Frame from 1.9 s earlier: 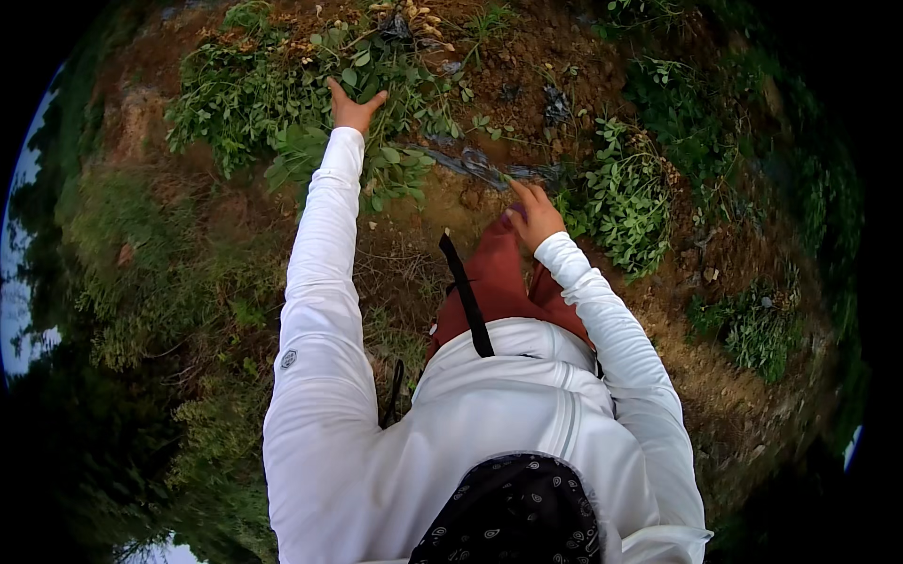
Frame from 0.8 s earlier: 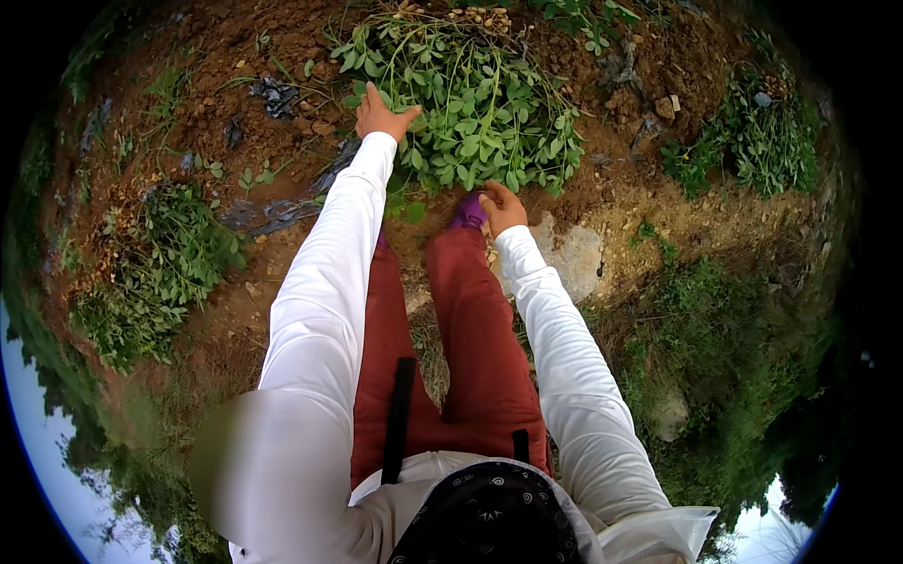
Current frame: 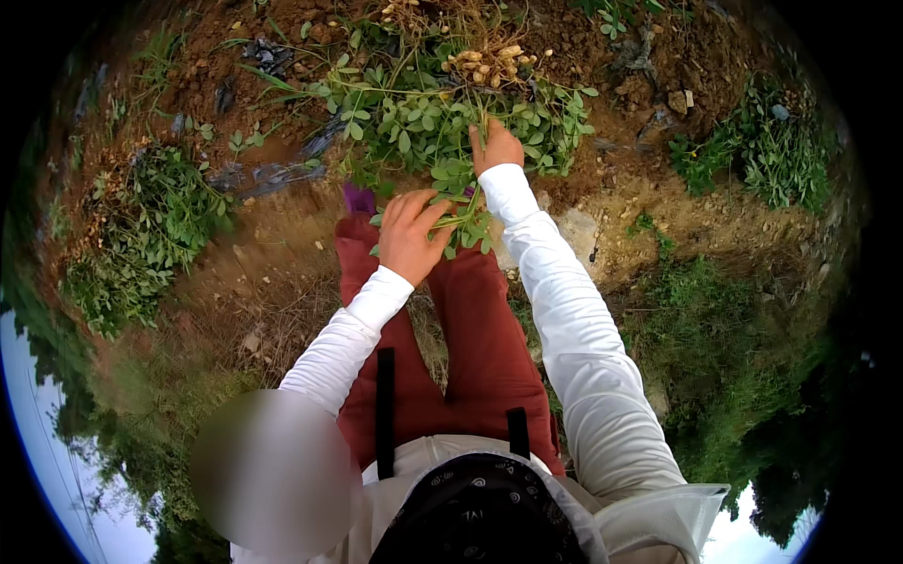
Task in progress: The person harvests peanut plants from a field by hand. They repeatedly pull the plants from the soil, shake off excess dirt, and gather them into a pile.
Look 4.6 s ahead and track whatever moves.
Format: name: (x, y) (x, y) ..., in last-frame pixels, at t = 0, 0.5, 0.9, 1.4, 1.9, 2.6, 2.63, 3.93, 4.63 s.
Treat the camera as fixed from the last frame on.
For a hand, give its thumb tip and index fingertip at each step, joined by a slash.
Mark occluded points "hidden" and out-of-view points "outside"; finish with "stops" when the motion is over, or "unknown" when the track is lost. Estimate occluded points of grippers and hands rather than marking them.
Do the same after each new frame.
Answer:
leafy peanut plant with pods: (459, 127) (411, 134) (390, 145) (366, 172) (414, 90) (363, 140) (356, 149) (209, 188) (212, 184)
left hand: (446, 226)/(446, 201) (397, 152)/(407, 143) (330, 165)/(340, 141) (311, 207)/(319, 178) (237, 228)/(256, 213) (195, 240)/(210, 226) (191, 242)/(205, 229) (132, 191)/(129, 189) (135, 190)/(133, 188)
right hand: (472, 132)/(484, 127) (427, 191)/(427, 159) (447, 42)/(431, 20) (388, 234)/(411, 166) (371, 124)/(361, 96) (311, 166)/(300, 132) (299, 168)/(290, 133) (175, 209)/(178, 178) (168, 206)/(170, 175)

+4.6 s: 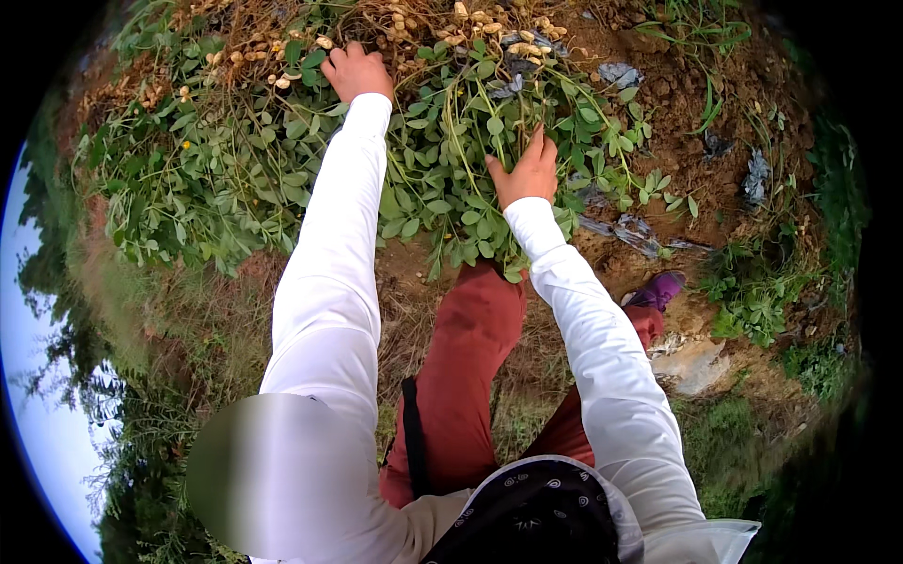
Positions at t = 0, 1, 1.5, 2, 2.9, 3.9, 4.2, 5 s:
leafy peanut plant with pods: (444, 134) (396, 145) (415, 131) (415, 131) hidden hidden hidden hidden
leafy peanut plant with pods: hidden hidden (756, 298) (756, 298) (745, 301) (716, 335) (795, 323) (684, 323)
left hand: (377, 63)/(372, 56) (340, 111)/(346, 75) (354, 90)/(357, 59) (451, 130)/(437, 96) (754, 301)/(735, 279) (713, 329)/(721, 313) (660, 275)/(657, 230) (707, 287)/(659, 228)
right hand: (492, 161)/(544, 125) (363, 90)/(383, 81) (476, 69)/(448, 98) (744, 197)/(759, 204) (727, 308)/(739, 297) (643, 347)/(682, 301) (752, 311)/(798, 316) (630, 331)/(660, 302)

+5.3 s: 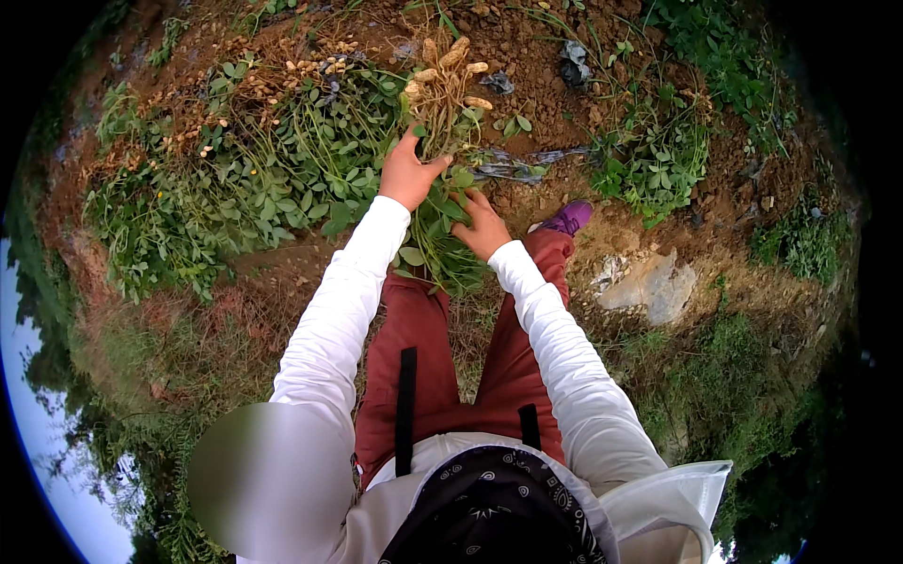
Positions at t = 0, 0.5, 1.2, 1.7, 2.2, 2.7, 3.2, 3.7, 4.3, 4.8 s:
leafy peanut plant with pods: (440, 169) (336, 153) (205, 196) (298, 154) (371, 136) hidden hidden hidden hidden hidden
leafy peanut plant with pods: (663, 152) (663, 152) (663, 152) (663, 152) (663, 152) (672, 148) (658, 145) (600, 124) (397, 113) (352, 170)
left hand: (446, 160)/(426, 125) (367, 185)/(386, 129) (224, 176)/(182, 145) (305, 155)/(285, 126) (499, 159)/(495, 118) (627, 164)/(629, 120) (625, 129)/(596, 102) (620, 116)/(553, 77) (350, 128)/(329, 97) (288, 178)/(310, 161)
right hand: (456, 221)/(458, 188) (452, 86)/(458, 72) (150, 200)/(102, 123) (311, 131)/(378, 37) (610, 138)/(641, 124) (673, 170)/(697, 168) (653, 155)/(662, 153) (584, 196)/(593, 165) (380, 74)/outside (339, 246)/(342, 155)

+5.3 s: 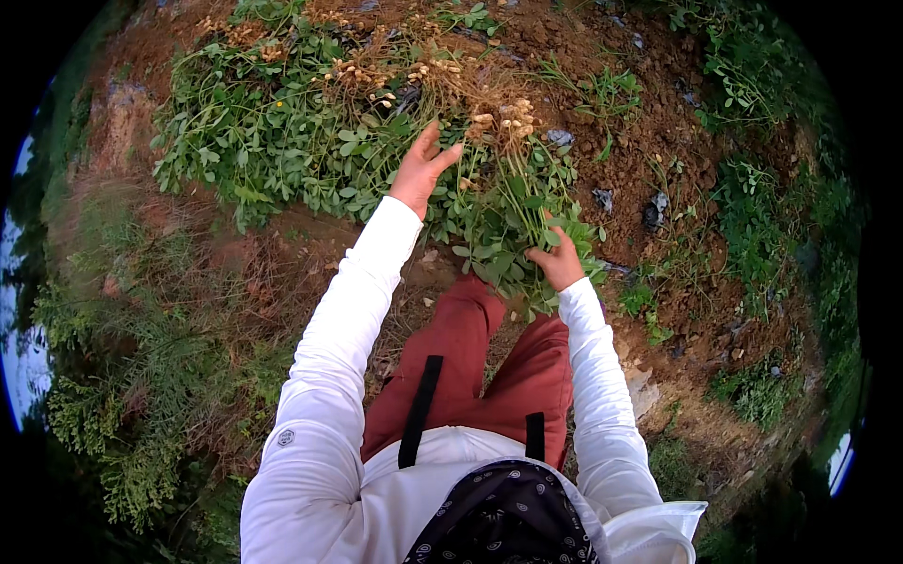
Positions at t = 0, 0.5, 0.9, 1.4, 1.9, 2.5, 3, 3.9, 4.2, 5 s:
leafy peanut plant with pods: (515, 204) (502, 204) (512, 182) (495, 185) (466, 180) (489, 184) (489, 184) hidden hidden hidden
left hand: (463, 147)/(439, 125) (477, 140)/(457, 129) (443, 145)/(428, 143) (459, 189)/(440, 164) (419, 198)/(410, 186) (449, 163)/(414, 133) (528, 176)/(478, 138) (753, 300)/(731, 244) (770, 295)/(758, 254) (820, 229)/(827, 229)
right hand: (527, 251)/(536, 211) (522, 264)/(527, 221) (546, 223)/(547, 192) (488, 200)/(515, 181) (478, 186)/(493, 172) (518, 219)/(522, 191) (699, 330)/(702, 300) (756, 403)/(752, 386) (758, 384)/(752, 373) (792, 306)/(782, 300)

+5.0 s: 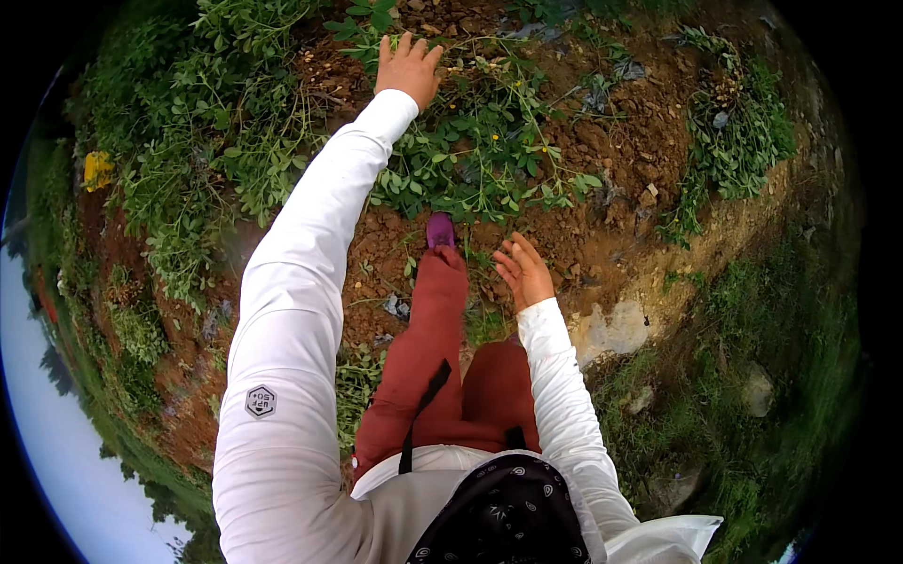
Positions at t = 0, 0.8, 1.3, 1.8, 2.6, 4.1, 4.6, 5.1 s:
leafy peanut plant with pods: (451, 120) (459, 121) (529, 225) (577, 285) (493, 330) (467, 320) (498, 323) (499, 296)
left hand: (433, 73)/(438, 44) (483, 199)/(473, 196) (578, 324)/(572, 316) (602, 391)/(600, 376) (447, 380)/(430, 348) (384, 409)/(377, 389) (367, 356)/(376, 329) (460, 354)/(457, 338)
right hand: (518, 245)/(517, 235) (569, 220)/(557, 213) (578, 234)/(586, 208) (551, 266)/(556, 253) (496, 415)/(482, 413) (440, 386)/(436, 376) (474, 405)/(457, 395) (460, 347)/(466, 331)

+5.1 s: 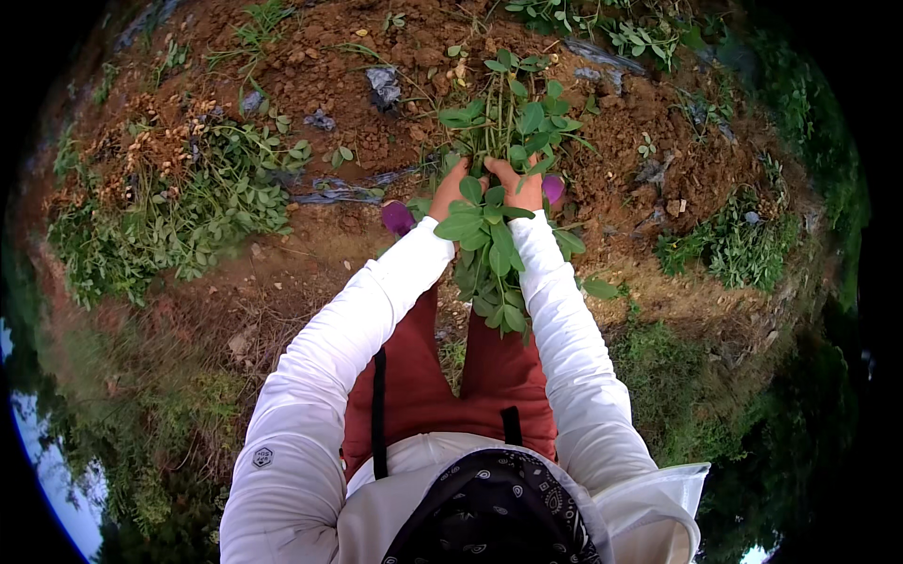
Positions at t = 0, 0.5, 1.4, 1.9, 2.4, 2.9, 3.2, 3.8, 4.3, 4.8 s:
leafy peanut plant with pods: (501, 169) (474, 195) (560, 123) (523, 145) (522, 144) (492, 161) (424, 198) (360, 208) (277, 210) (273, 218)
left hand: (483, 170)/(474, 154) (512, 203)/(498, 171) (496, 186)/(486, 172) (468, 200)/(460, 190) (457, 205)/(451, 196) (431, 169)/(417, 163) (432, 205)/(426, 170) (348, 195)/(351, 182) (315, 231)/(298, 200) (303, 234)/(281, 204)
right hand: (494, 159)/(503, 152) (509, 170)/(501, 164) (541, 95)/(553, 90) (513, 120)/(537, 115) (512, 127)/(542, 117) (473, 173)/(497, 152) (420, 229)/(420, 212) (365, 255)/(379, 199) (326, 153)/(332, 101) (311, 146)/(329, 128)

